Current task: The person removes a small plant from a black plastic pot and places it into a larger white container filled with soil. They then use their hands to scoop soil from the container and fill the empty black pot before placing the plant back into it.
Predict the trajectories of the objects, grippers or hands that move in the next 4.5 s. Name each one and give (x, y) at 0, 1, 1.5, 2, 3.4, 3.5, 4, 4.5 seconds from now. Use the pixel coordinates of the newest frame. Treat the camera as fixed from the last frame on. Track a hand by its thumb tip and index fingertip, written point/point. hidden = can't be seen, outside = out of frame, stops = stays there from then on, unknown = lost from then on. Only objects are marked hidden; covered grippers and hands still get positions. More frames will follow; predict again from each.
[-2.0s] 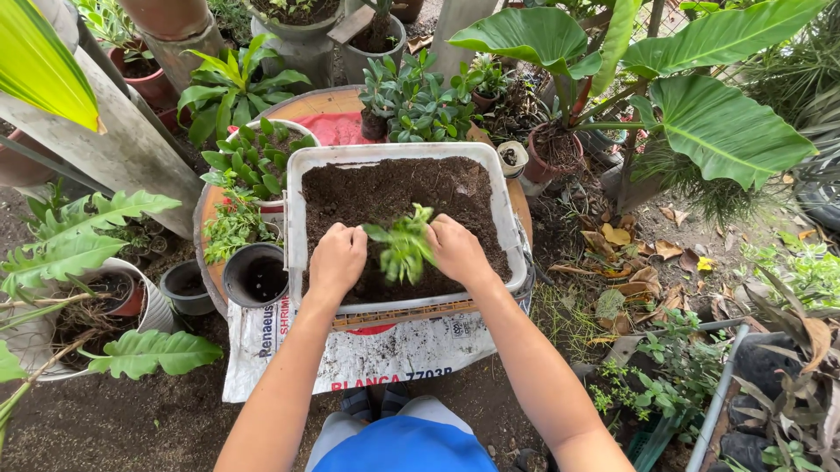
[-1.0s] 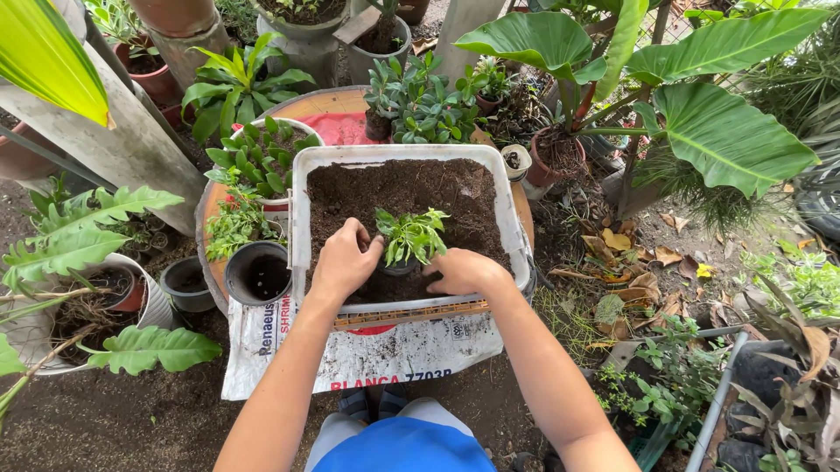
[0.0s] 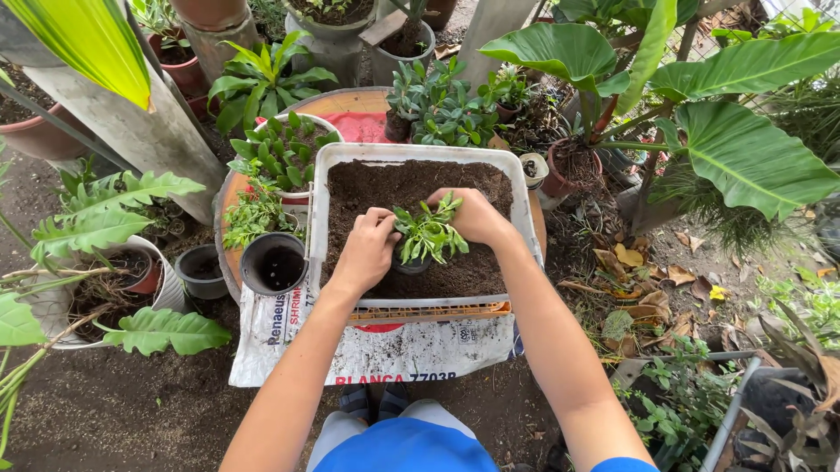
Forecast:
small leafy plant in black plastic pot: (420, 243) (418, 229) (412, 222) (420, 237) stops
left hand: (397, 235)/(395, 220) (432, 226)/(426, 212) (420, 215)/(415, 208) (409, 247)/(403, 214) (400, 242)/(397, 225) (400, 244)/(398, 224) (397, 236)/(396, 221) (394, 230)/(395, 227)
right hand: (437, 215)/(425, 205) (442, 270)/(432, 260) (411, 245)/(401, 232) (438, 255)/(441, 240) (444, 235)/(435, 219) (439, 238)/(428, 221) (445, 237)/(434, 220) (437, 236)/(428, 224)

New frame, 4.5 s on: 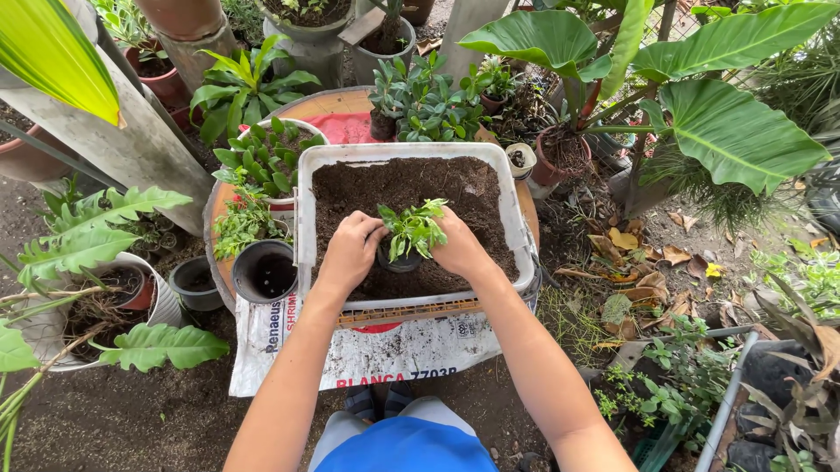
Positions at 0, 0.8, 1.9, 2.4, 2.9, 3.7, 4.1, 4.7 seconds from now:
left hand: (381, 233)/(382, 230) (380, 241)/(371, 247) (373, 229)/(370, 236) (374, 241)/(368, 250) (367, 234)/(364, 244) (371, 237)/(367, 249) (385, 245)/(380, 222) (375, 241)/(377, 225)
right hand: (424, 235)/(415, 224) (430, 235)/(426, 228) (431, 237)/(423, 225) (419, 236)/(421, 239) (429, 230)/(433, 237) (426, 239)/(428, 244) (414, 244)/(412, 222) (424, 248)/(418, 230)

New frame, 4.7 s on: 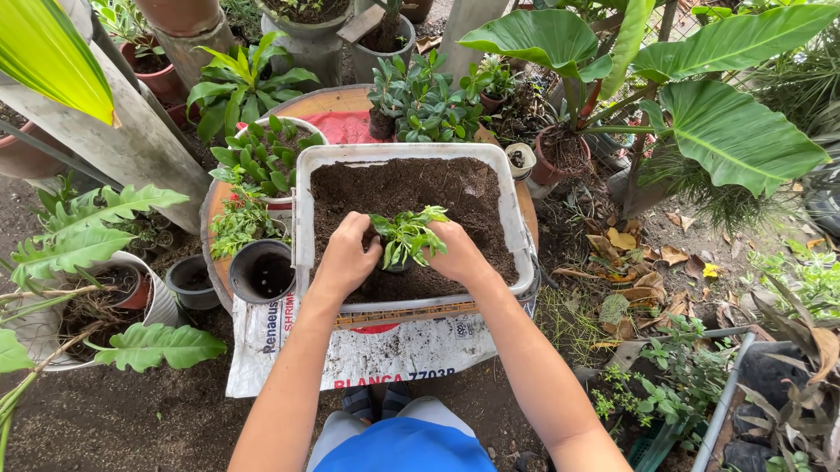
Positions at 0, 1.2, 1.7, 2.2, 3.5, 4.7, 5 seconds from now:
small leafy plant in black plastic pot: (402, 243) (403, 242) (402, 243) (402, 240) (441, 223) (553, 195) (545, 160)
left hand: (376, 241)/(378, 225) (361, 226)/(363, 215) (376, 242)/(368, 249) (354, 233)/(356, 231) (429, 268)/(404, 200) (549, 224)/(530, 185) (540, 183)/(526, 156)
right hand: (425, 249)/(419, 230) (420, 235)/(422, 217) (421, 236)/(422, 234) (433, 234)/(432, 233) (424, 252)/(430, 190) (574, 182)/(559, 196) (562, 142)/(542, 143)

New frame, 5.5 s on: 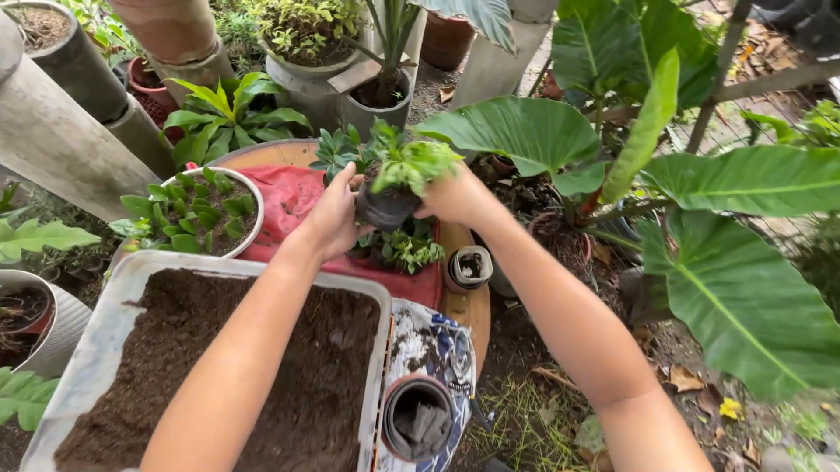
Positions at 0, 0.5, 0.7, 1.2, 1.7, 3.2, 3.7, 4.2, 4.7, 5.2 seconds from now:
small leafy plant in black plastic pot: (396, 184) (336, 184) (321, 197) (324, 213) (336, 220) (318, 205) stops
left hand: (350, 163)/(378, 174) (308, 182)/(316, 188) (292, 197)/(300, 190) (298, 208)/(304, 196) (298, 201)/(302, 192) (268, 273)/(278, 259) (229, 315)/(241, 297) (227, 317)/(241, 290) (227, 312)/(249, 288) (241, 318)/(240, 303)
right hand: (417, 187)/(402, 175) (347, 183)/(342, 172) (335, 190)/(332, 186) (343, 218)/(340, 215) (359, 209)/(358, 207) (302, 271)/(293, 255) (282, 346)/(310, 280) (306, 311)/(347, 269) (225, 416)/(215, 372) (310, 381)/(315, 327)

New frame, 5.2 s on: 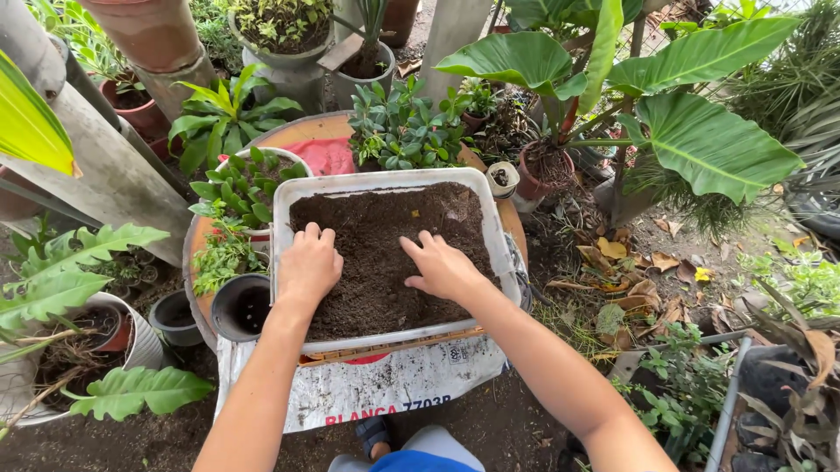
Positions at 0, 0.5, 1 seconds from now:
left hand: (334, 255)/(328, 244) (359, 259)/(356, 252) (377, 240)/(370, 238)
right hand: (408, 286)/(398, 244) (394, 253)/(385, 240) (391, 261)/(382, 249)

